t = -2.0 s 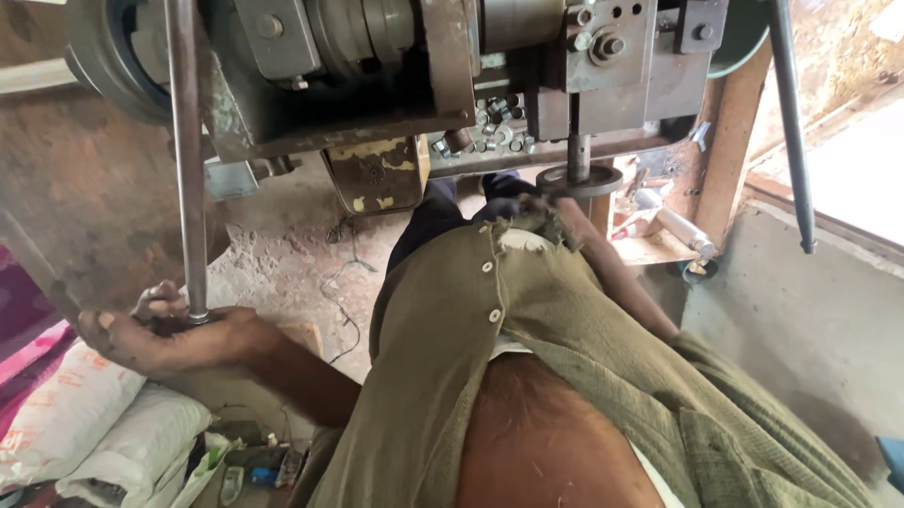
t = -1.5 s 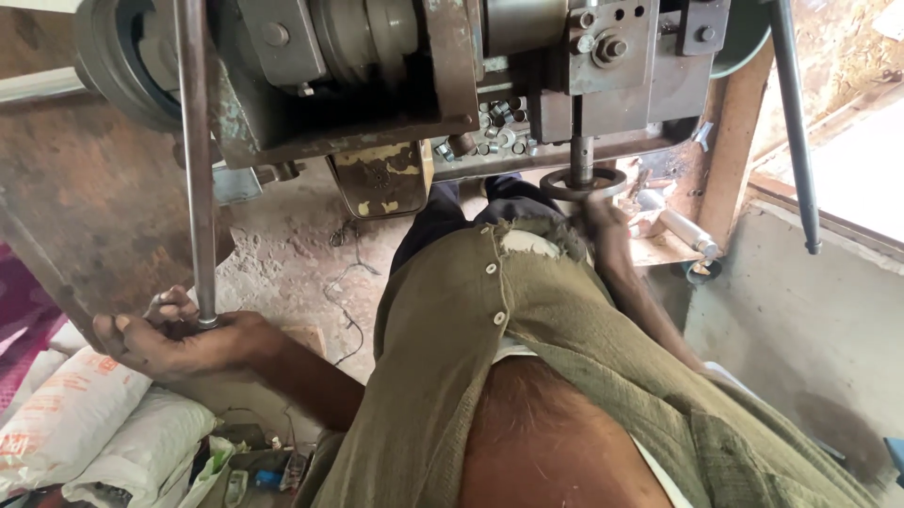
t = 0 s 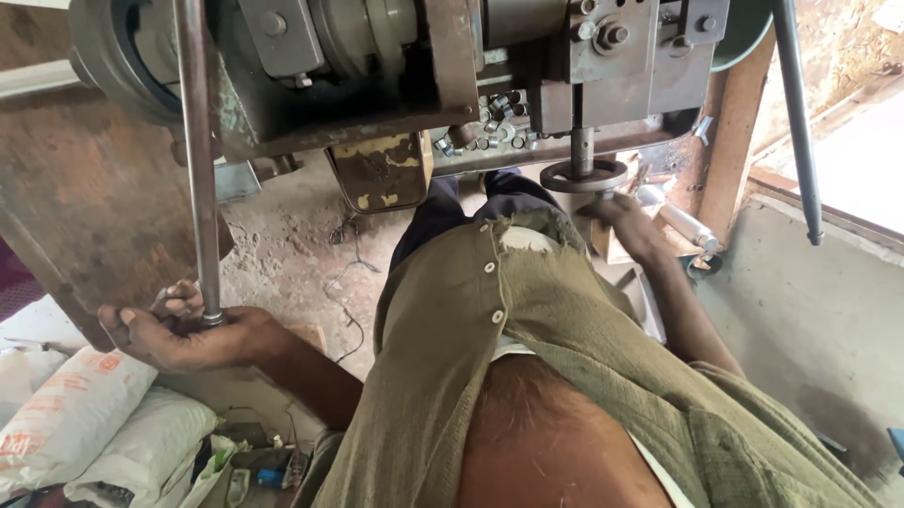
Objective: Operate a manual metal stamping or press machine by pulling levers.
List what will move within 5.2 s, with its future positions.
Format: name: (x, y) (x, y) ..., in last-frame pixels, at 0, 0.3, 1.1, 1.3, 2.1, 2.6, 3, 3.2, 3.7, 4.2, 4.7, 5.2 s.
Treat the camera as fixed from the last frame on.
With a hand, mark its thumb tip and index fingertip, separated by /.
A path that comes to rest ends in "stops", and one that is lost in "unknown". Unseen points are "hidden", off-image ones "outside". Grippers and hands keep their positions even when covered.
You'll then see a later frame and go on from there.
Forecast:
long steel lever: (201, 159) (215, 160) (196, 159) (195, 159) (203, 160) (202, 159) (198, 154) (196, 159) (196, 158) (195, 160) (195, 160) (218, 167)
left hand: (169, 308)/(133, 307) (171, 321)/(147, 304) (144, 327)/(124, 302) (157, 305)/(126, 308) (161, 317)/(135, 304) (163, 318)/(128, 310) (156, 316)/(119, 309) (149, 327)/(127, 303) (136, 328)/(128, 297) (142, 324)/(132, 300) (167, 296)/(128, 312) (196, 314)/(157, 323)
right hand: (593, 207)/(583, 213) (578, 185)/(556, 176) (638, 172)/(603, 169) (651, 165)/(603, 175) (554, 191)/(559, 197) (550, 196)/(545, 189) (568, 199)/(564, 187) (587, 181)/(588, 175) (648, 163)/(604, 172) (655, 160)/(602, 173) (552, 182)/(548, 179) (573, 186)/(555, 179)

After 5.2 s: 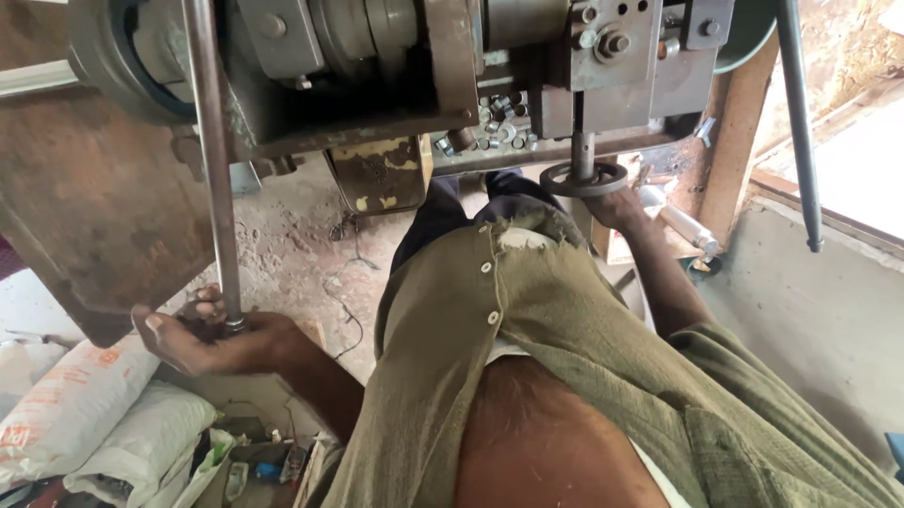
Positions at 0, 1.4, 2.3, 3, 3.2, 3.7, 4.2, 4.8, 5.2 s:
long steel lever: (216, 164) (198, 159) (193, 157) (194, 157) (198, 160) (198, 160) (200, 161) (203, 160) (193, 158)
left hand: (195, 312)/(156, 321) (136, 329)/(119, 303) (172, 300)/(126, 313) (145, 324)/(120, 309) (149, 316)/(123, 308) (125, 323)/(105, 303) (152, 319)/(130, 307) (160, 321)/(126, 319) (159, 313)/(123, 311)
right hand: (574, 182)/(556, 176) (660, 158)/(607, 178) (544, 191)/(534, 184) (578, 177)/(570, 174) (595, 181)/(576, 181) (656, 161)/(606, 182) (577, 183)/(585, 178) (548, 180)/(547, 177) (561, 200)/(558, 188)

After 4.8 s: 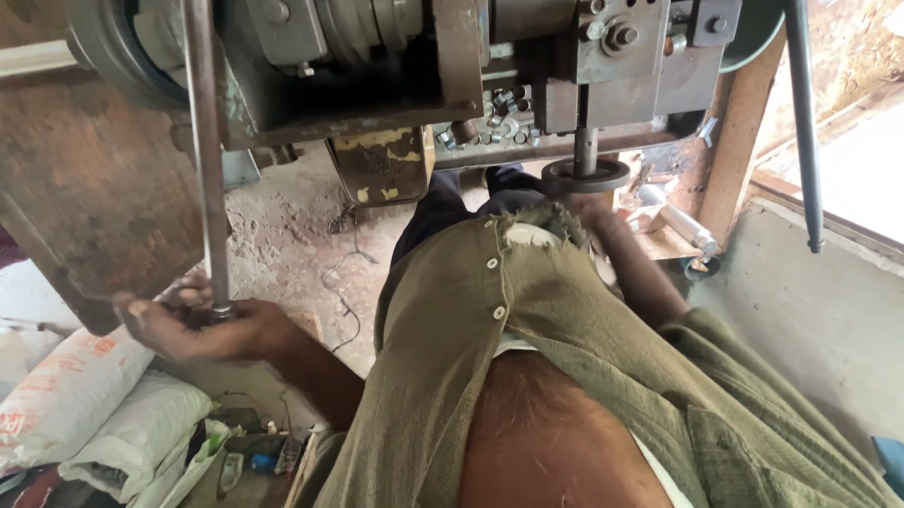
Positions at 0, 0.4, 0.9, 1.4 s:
left hand: (161, 313)/(127, 310) (161, 304)/(125, 301) (131, 314)/(122, 288) (145, 317)/(126, 295)
right hand: (553, 179)/(552, 176) (565, 200)/(563, 187) (622, 177)/(603, 182) (668, 161)/(613, 181)

